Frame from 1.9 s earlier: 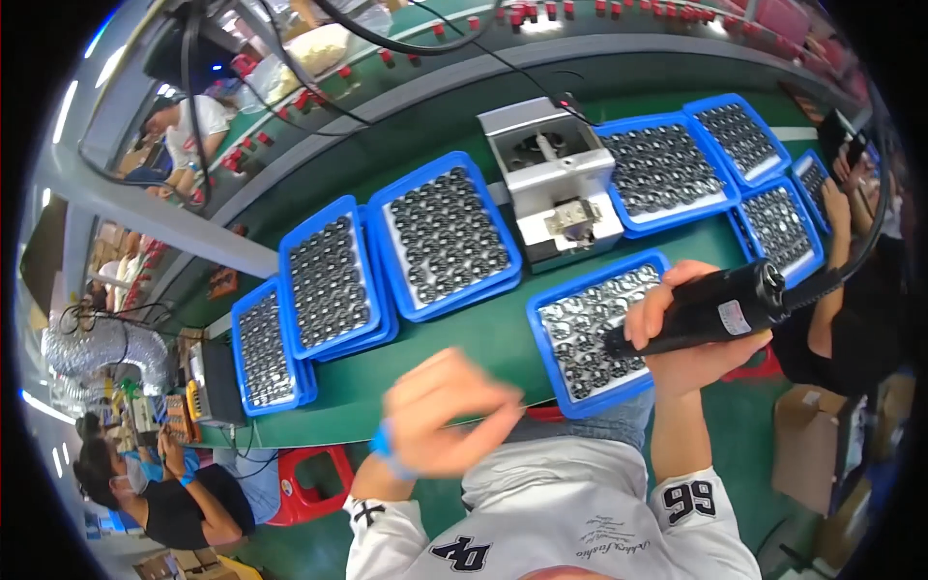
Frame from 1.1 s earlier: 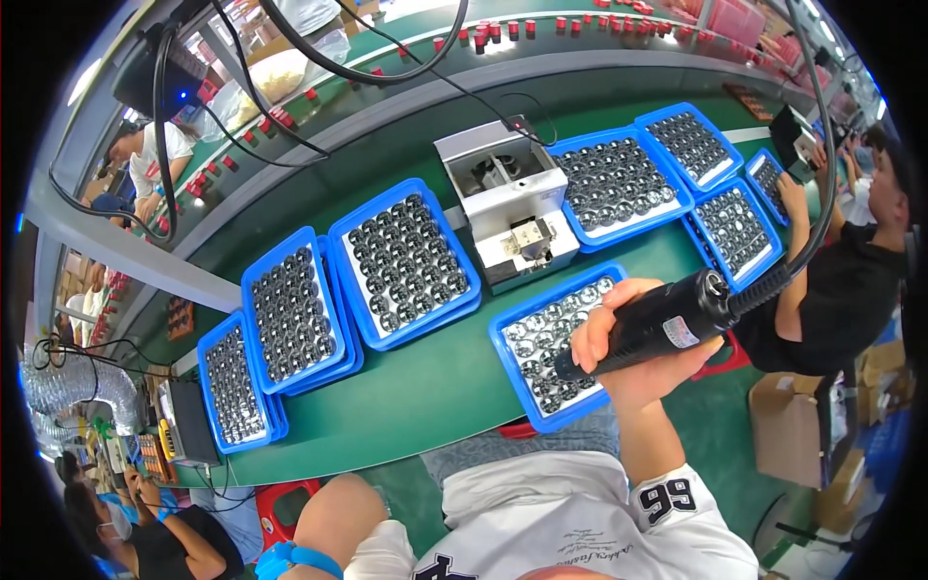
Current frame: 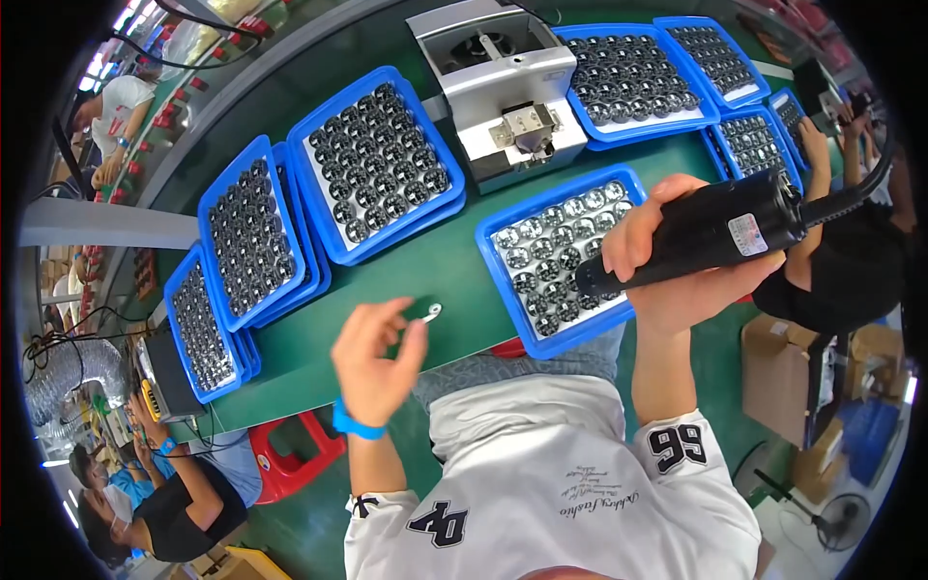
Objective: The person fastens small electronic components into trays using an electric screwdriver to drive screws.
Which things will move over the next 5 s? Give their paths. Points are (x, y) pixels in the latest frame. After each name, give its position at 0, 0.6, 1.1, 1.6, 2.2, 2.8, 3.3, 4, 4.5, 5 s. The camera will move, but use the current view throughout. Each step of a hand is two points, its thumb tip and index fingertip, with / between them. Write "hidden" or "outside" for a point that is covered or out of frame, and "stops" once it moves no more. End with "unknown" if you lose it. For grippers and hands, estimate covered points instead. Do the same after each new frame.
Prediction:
black electric screwdriver: (703, 232) (691, 236) (634, 212) (600, 222) (595, 226) (643, 211) (595, 8) (660, 260) (608, 255) (589, 278)
left hand: (414, 325)/(409, 307) (529, 300)/(525, 287) (524, 312)/(525, 286) (527, 312)/(526, 287) (528, 320)/(526, 288) (527, 316)/(526, 281) (505, 332)/(526, 285) (505, 311)/(526, 285) (510, 314)/(524, 287) (514, 311)/(522, 287)
right hand: (794, 272)/(651, 183) (785, 276)/(636, 187) (747, 255)/(571, 164) (691, 253)/(526, 197) (675, 231)/(524, 211) (739, 272)/(563, 185) outside (785, 321)/(599, 209) (742, 300)/(543, 250) (625, 279)/(516, 258)

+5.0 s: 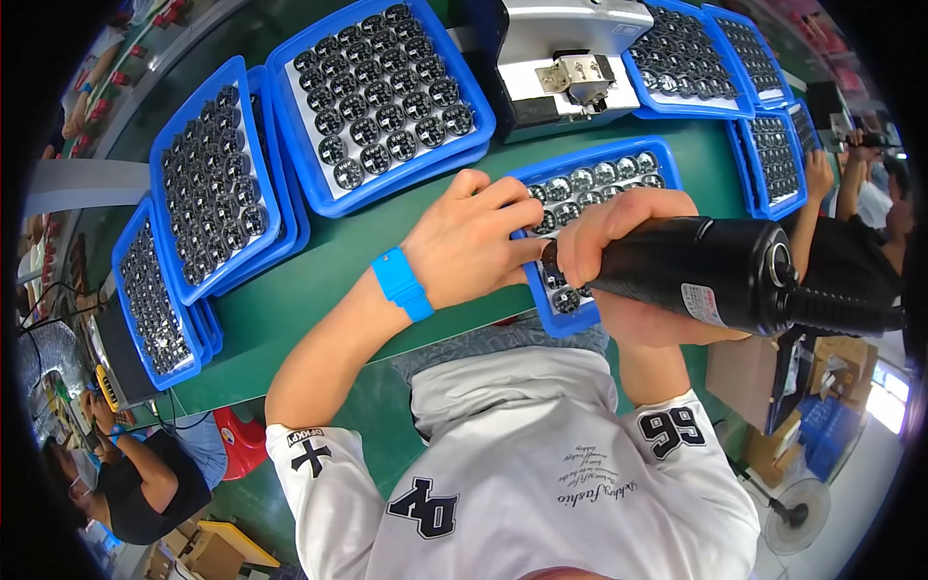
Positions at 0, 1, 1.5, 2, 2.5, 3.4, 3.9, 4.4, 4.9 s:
black electric screwdriver: (682, 271) (705, 10) (782, 171) (733, 204) (719, 213) (804, 96) (684, 13) (751, 237) (719, 230)
left hand: (526, 281)/(538, 254) (512, 286)/(544, 254) (535, 314)/(563, 253) (563, 285)/(566, 248) (561, 285)/(566, 249) (558, 279)/(566, 248) (562, 282)/(569, 248) (532, 269)/(566, 245) (533, 268)/(562, 245)
right hand: (745, 288)/(570, 227) (835, 61)/outside (860, 258)/(729, 87) (821, 279)/(676, 142) (791, 286)/(648, 165) (890, 190)/(738, 9) unknown

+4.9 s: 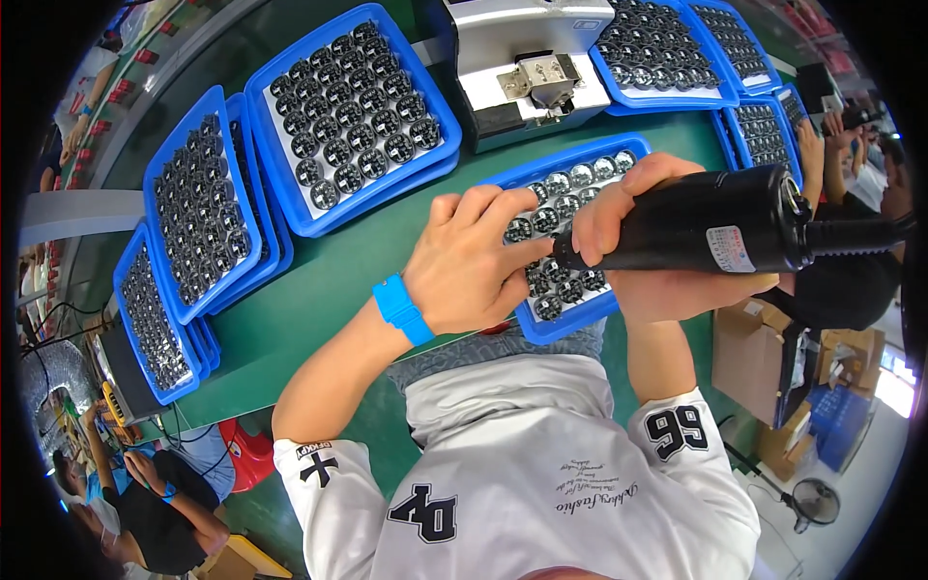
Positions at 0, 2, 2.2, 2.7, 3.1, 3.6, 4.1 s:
black electric screwdriver: (693, 225) (775, 216) (787, 218) (767, 200) (732, 181) (706, 190) (700, 187)
left hand: (511, 276)/(540, 251) (558, 270)/(570, 243) (583, 255)/(578, 239) (573, 257)/(572, 243) (563, 265)/(569, 239) stops
right hand: (793, 298)/(622, 177) (843, 307)/(740, 120) (847, 321)/(758, 124) (845, 275)/(695, 108) (822, 252)/(650, 110) (801, 246)/(611, 140) (778, 229)/(605, 141)

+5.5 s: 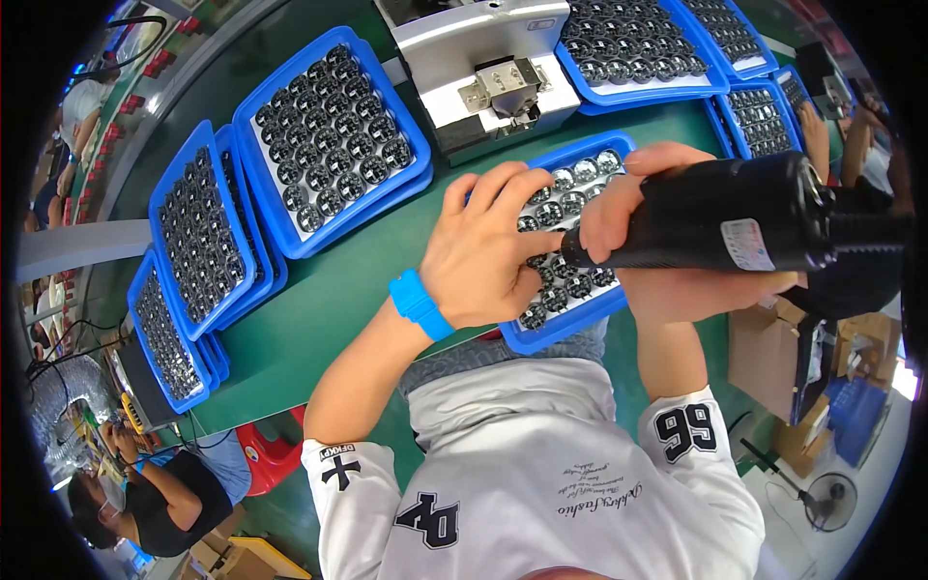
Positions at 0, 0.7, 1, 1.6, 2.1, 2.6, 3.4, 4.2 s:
black electric screwdriver: (708, 217) (677, 243) (686, 278) (685, 259) (756, 148) outside (778, 169) (711, 152)
left hand: (520, 274)/(549, 247) (519, 271)/(551, 249) (521, 268)/(550, 248) (526, 268)/(552, 248) (528, 272)/(559, 246) (524, 270)/(559, 244) (523, 273)/(564, 241) (543, 262)/(570, 238)
right hand: (806, 318)/(639, 148) (767, 310)/(582, 184) (763, 309)/(574, 179) (762, 310)/(588, 177) (890, 262)/(770, 43) outside (684, 137)/(711, 80) (609, 145)/(638, 106)

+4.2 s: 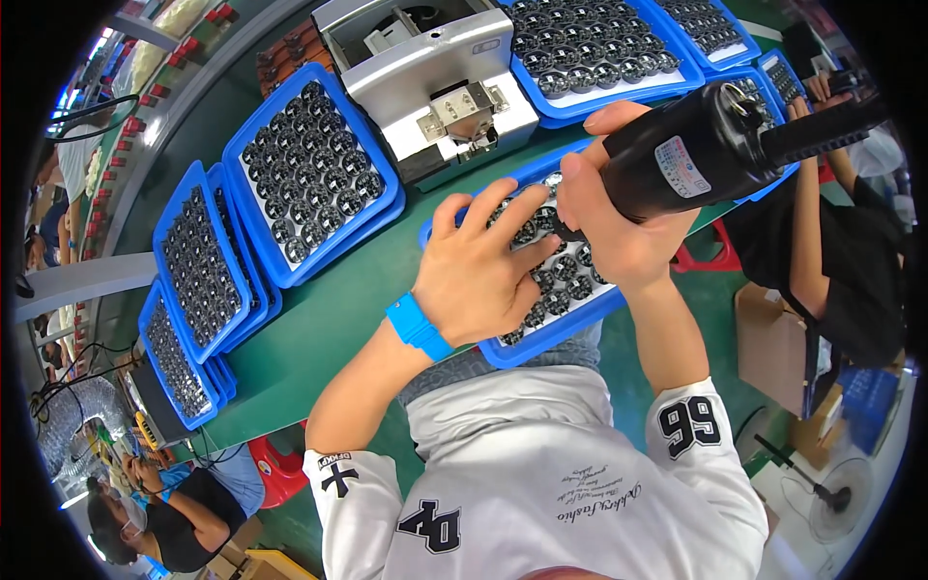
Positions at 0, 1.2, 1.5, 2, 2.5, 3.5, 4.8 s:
black electric screwdriver: (674, 157) (528, 17) (470, 14) (747, 193) (688, 199) (671, 211) outside
right hand: (566, 161)/(592, 117) outside (377, 7)/outside (645, 163)/(678, 81) (588, 189)/(619, 134) (565, 202)/(595, 159) (400, 10)/outside

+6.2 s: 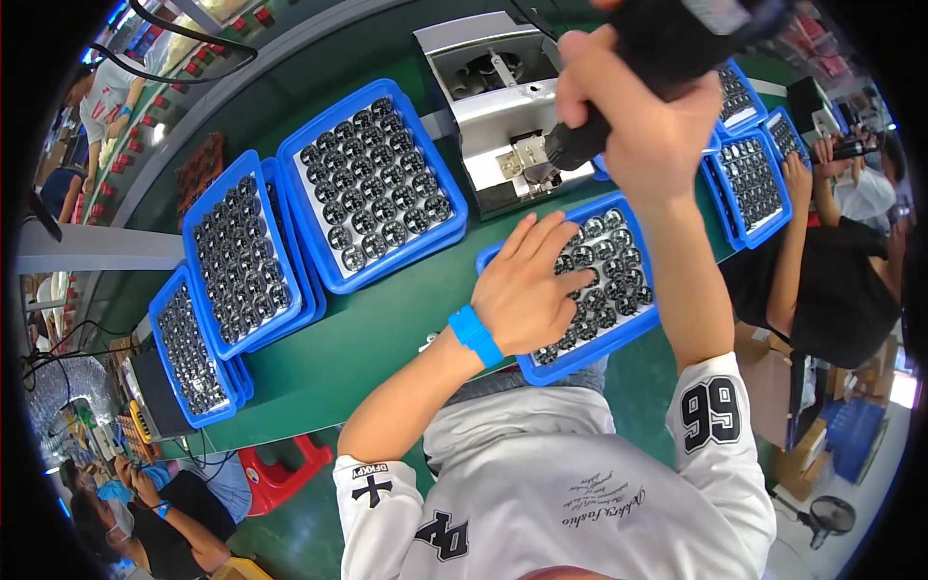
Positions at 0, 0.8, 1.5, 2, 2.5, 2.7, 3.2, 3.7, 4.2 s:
black electric screwdriver: (660, 51) (748, 163) (734, 210) (709, 204) (703, 209) (690, 215) (583, 83) (730, 147) (732, 231)
left hand: (554, 298)/(582, 275) (556, 301)/(581, 277) (575, 294)/(601, 274) (572, 298)/(598, 275) unknown
right hand: (572, 42)/outside (684, 149)/(700, 88) (666, 199)/(687, 169) (637, 202)/(660, 174) (626, 210)/(653, 189) (617, 224)/(643, 195) (512, 58)/(537, 35) (663, 139)/(667, 90) (661, 227)/(688, 188)

